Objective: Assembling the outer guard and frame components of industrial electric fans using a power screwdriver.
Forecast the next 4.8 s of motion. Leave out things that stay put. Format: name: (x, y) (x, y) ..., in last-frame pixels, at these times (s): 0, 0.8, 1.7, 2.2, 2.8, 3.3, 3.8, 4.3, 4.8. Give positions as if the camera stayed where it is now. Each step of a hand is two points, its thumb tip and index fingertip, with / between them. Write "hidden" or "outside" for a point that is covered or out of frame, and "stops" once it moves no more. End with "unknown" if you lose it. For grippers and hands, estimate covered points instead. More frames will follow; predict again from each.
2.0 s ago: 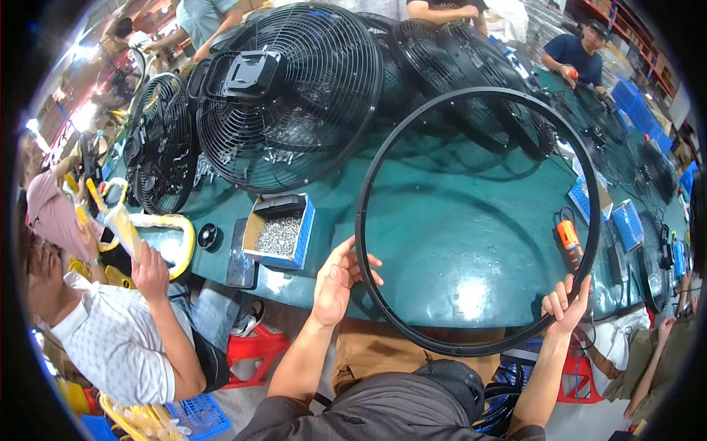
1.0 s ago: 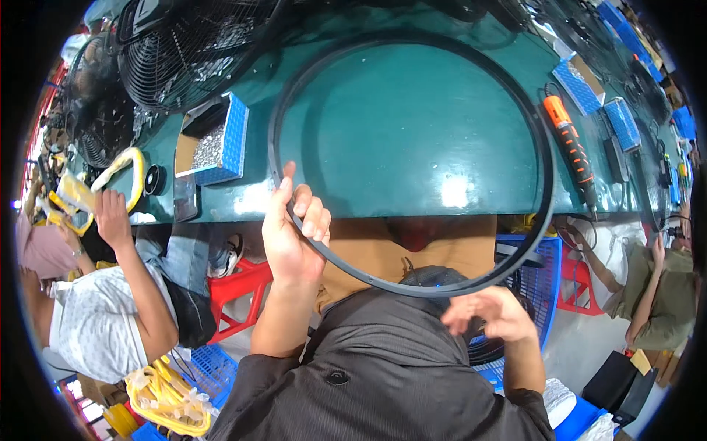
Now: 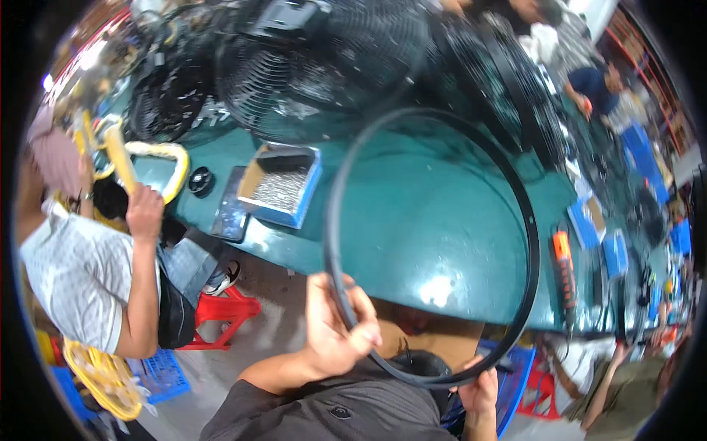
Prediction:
black fan guard ring: (433, 247) (466, 240) (623, 261) (471, 278) (451, 263) (454, 258) (444, 256) (446, 243) (446, 243)
left hand: (375, 323)/(349, 279) (406, 387)/(375, 332) (436, 347)/(447, 293) (398, 344)/(369, 267) (377, 334)/(340, 266) (357, 266)/(342, 219) (331, 228)/(335, 199) (329, 227)/(328, 203) (356, 230)/(351, 206)
right hand: (486, 375)/(467, 368) (499, 366)/(475, 367) (553, 440)/(584, 417) (445, 404)/(464, 401) (451, 386)/(464, 378) (534, 285)/(554, 277) (542, 268)/(547, 265) (542, 272)/(550, 266) (543, 265)/(546, 262)

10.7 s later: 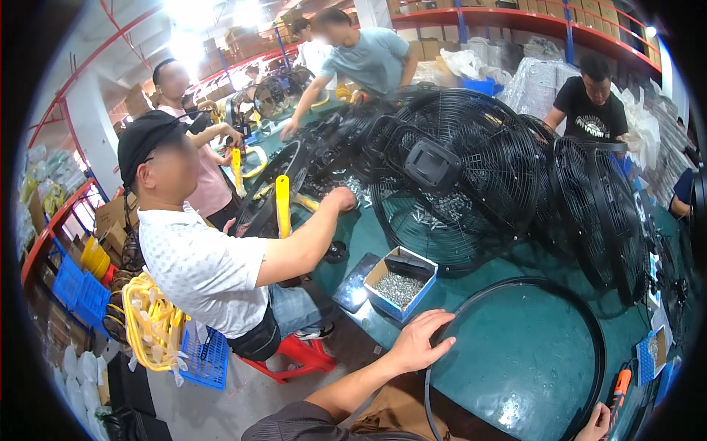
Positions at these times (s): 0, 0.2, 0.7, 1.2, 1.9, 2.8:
black fan guard ring: hidden hidden hidden hidden (629, 96) (637, 178)
right hand: (596, 404)/(597, 404) (597, 405)/(597, 404) (592, 406)/(592, 407) (662, 359)/(664, 359) unknown

